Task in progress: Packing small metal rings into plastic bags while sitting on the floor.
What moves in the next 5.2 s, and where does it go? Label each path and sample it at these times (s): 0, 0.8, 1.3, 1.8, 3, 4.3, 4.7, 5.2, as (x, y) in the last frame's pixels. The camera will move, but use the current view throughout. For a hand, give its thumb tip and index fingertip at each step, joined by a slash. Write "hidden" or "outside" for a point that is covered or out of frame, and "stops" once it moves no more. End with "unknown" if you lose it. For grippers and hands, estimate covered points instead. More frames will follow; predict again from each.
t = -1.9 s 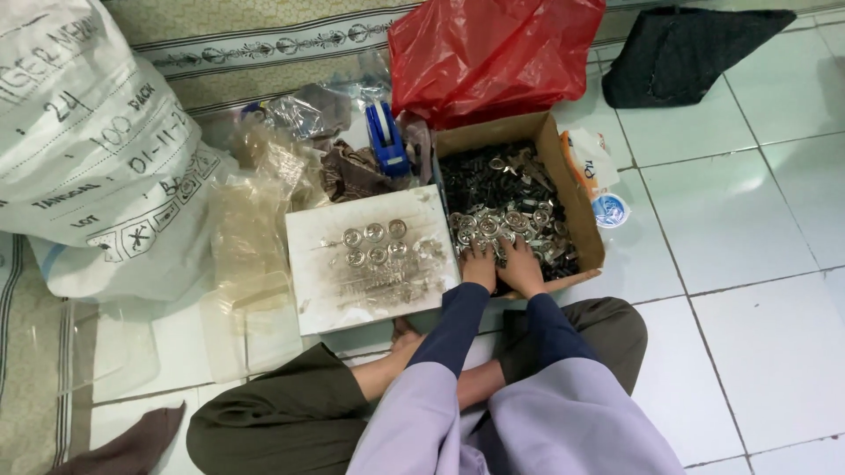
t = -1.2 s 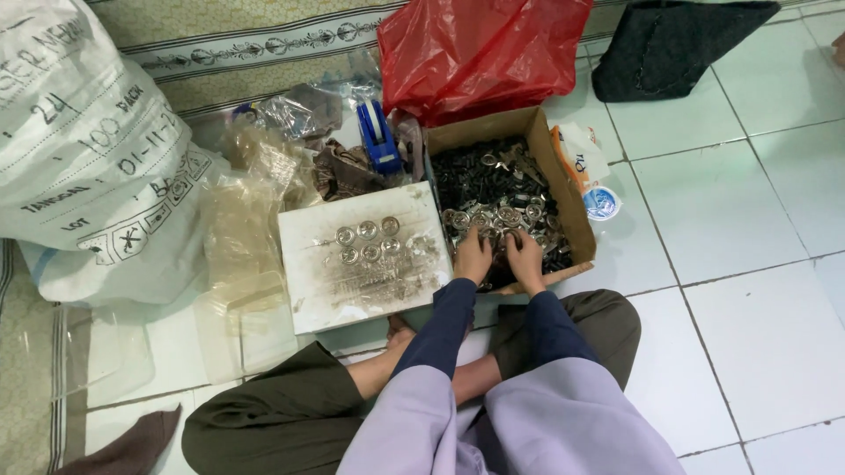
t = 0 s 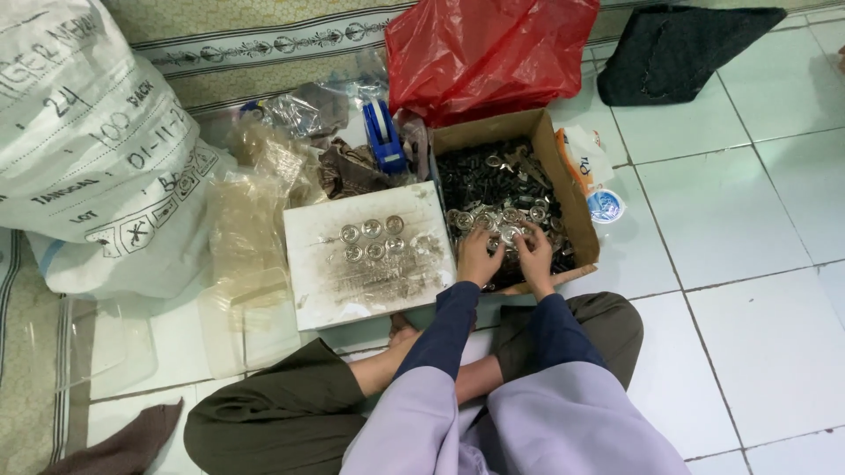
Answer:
silver metal ring: (502, 237) (424, 251) (406, 268) (404, 261) stops
silver metal ring: hidden hidden hidden hidden hidden (501, 237) (409, 248) (381, 269)
left hand: (503, 243)/(497, 236) (421, 252)/(416, 242) (395, 274)/(393, 264) (386, 273)/(380, 261) (487, 264)/(487, 249) (498, 238)/(494, 234) (402, 261)/(405, 254) (381, 279)/(374, 261)
right hand: (516, 237)/(521, 220) (431, 255)/(436, 249) (404, 272)/(404, 254) (416, 256)/(412, 248) (505, 260)/(494, 241) (506, 233)/(503, 229) (418, 254)/(413, 239) (398, 268)/(390, 248)

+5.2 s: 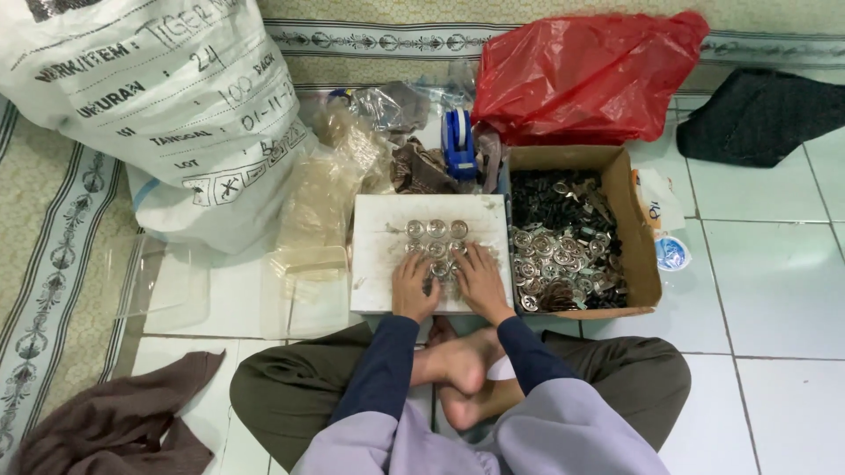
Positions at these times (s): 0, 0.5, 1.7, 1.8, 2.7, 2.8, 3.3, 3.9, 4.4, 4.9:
silver metal ring: hidden hidden hidden hidden hidden (565, 260) (564, 252) (564, 256) (516, 246) (422, 268)
left hand: (438, 278)/(434, 259) (443, 269)/(437, 247) (537, 279)/(538, 257) (534, 274)/(537, 258) (575, 262)/(562, 248) (577, 261)/(565, 249) (555, 248)/(551, 246) (564, 257)/(559, 252) (513, 248)/(507, 244) (423, 263)/(415, 263)
right hand: (457, 270)/(452, 249) (458, 266)/(453, 245) (551, 285)/(551, 256) (560, 283)/(550, 258) (578, 261)/(579, 250) (575, 260)/(575, 251) (578, 259)/(579, 247) (569, 256)/(566, 253) (524, 248)/(523, 244) (446, 271)/(453, 246)

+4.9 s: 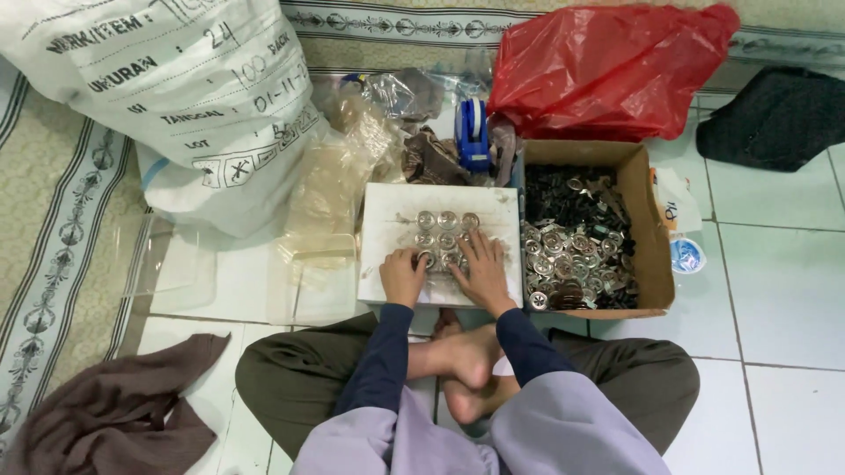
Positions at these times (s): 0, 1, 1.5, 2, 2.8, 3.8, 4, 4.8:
silver metal ring: hidden hidden hidden hidden hidden (571, 253) (547, 250) (402, 253)
left hand: (426, 255)/(417, 254) (423, 255)/(419, 232) (530, 234)/(521, 211) (541, 272)/(548, 250) (538, 275)/(536, 262) (563, 251)/(559, 248) (540, 248)/(537, 247) (405, 253)/(396, 240)
right hand: (449, 264)/(457, 238) (475, 249)/(481, 223) (560, 244)/(599, 221) (548, 287)/(561, 250) (563, 265)/(561, 255) (573, 255)/(573, 254) (551, 253)/(551, 251) (445, 275)/(451, 246)

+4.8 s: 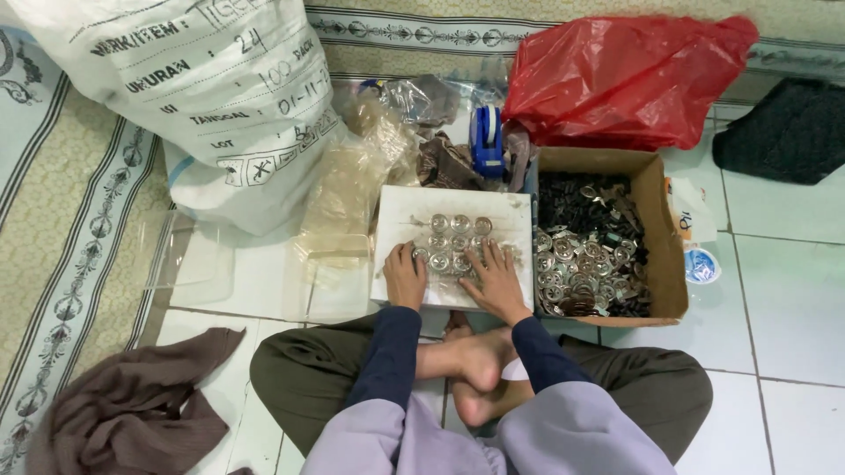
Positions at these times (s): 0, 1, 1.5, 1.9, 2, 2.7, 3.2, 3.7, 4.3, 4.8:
clear plastic bag: hidden (337, 210) (335, 191) (335, 186) (334, 185) (413, 237) (457, 266) (488, 266) (486, 275) (477, 275)
left hand: (420, 256)/(412, 243) (375, 221)/(369, 209) (373, 220)/(364, 203) (343, 204)/(334, 186) (340, 198)/(314, 179) (397, 240)/(394, 224) (389, 240)/(392, 235) (413, 251)/(403, 238) (413, 281)/(411, 259) (398, 284)/(396, 269)
right hand: (459, 279)/(465, 250) (377, 232)/(380, 212) (336, 204)/(344, 188) (349, 191)/(344, 178) (361, 184)/(356, 174) (461, 267)/(454, 260) (522, 274)/(516, 272) (569, 267)/(561, 265) (570, 257)/(567, 257) (562, 252)/(556, 254)

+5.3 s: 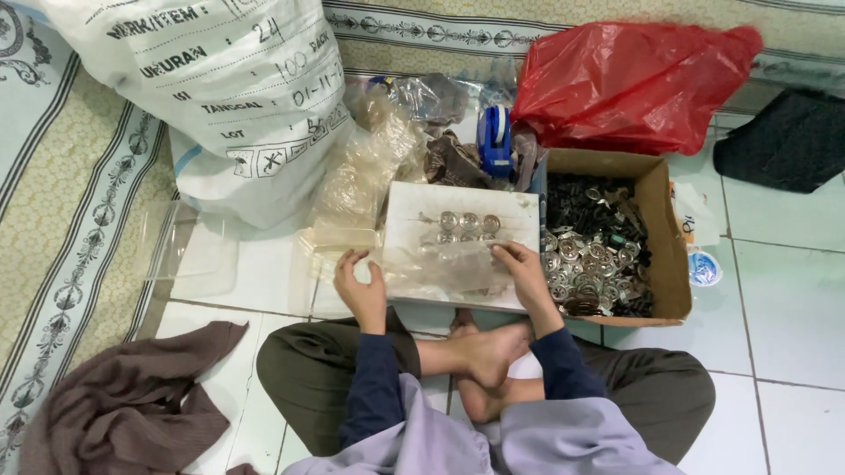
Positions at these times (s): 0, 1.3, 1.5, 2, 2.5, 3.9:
clear plastic bag: (436, 268) (367, 248) (367, 249) (367, 249) (368, 250) (428, 247)
silver metal ring: hidden (434, 255) (436, 256) (433, 253) (432, 258) (454, 243)
left hand: (372, 261)/(367, 251) (409, 240)/(410, 237) (411, 241)/(411, 239) (406, 242)/(407, 239) (408, 242)/(409, 241) (423, 238)/(422, 237)
right hand: (491, 249)/(490, 245) (432, 264)/(434, 243) (430, 261)/(433, 244) (430, 265)/(434, 256) (428, 270)/(436, 249) (465, 239)/(466, 230)

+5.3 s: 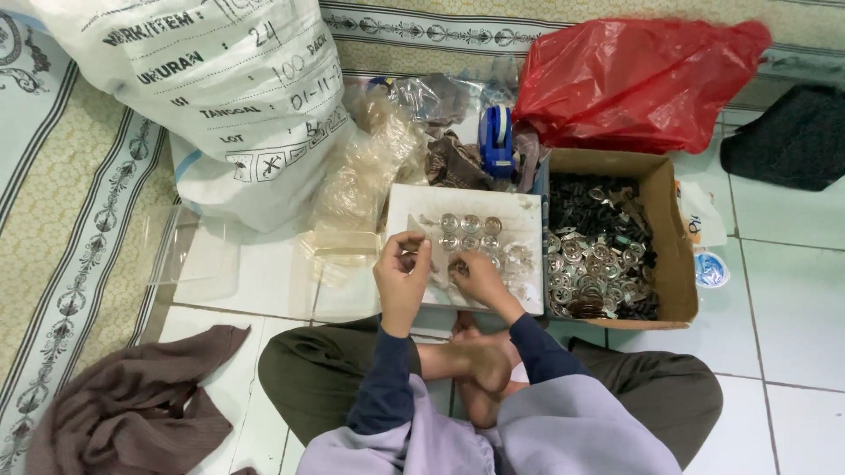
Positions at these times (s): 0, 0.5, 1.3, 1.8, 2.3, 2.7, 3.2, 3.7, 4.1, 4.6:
clear plastic bag: (420, 253) (446, 254) (392, 245) (427, 255) (428, 256) (435, 257) (418, 248) (429, 263) (431, 263) (438, 266)
silver metal ring: (458, 269) (472, 251) hidden hidden hidden hidden hidden hidden hidden hidden
silver metal ring: hidden hidden (454, 244) (475, 245) (462, 256) hidden hidden hidden hidden hidden
silver metal ring: (449, 223) (449, 223) (449, 223) (449, 223) (449, 223) (449, 223) (448, 232) (468, 255) stops
left hand: (427, 243)/(424, 239) (458, 250)/(457, 247) (398, 243)/(397, 241) (443, 251)/(440, 249) (443, 255)/(442, 252) (414, 248)/(415, 246) (419, 243)/(416, 243) (433, 250)/(432, 248) (437, 251)/(434, 249) (446, 254)/(446, 252)
right hand: (451, 276)/(452, 263) (468, 255)/(473, 242) (445, 257)/(445, 238) (482, 240)/(479, 236) (468, 263)/(470, 250) (483, 233)/(474, 223) (450, 248)/(442, 232) (448, 286)/(449, 266) (459, 270)/(461, 268) (468, 253)/(469, 244)

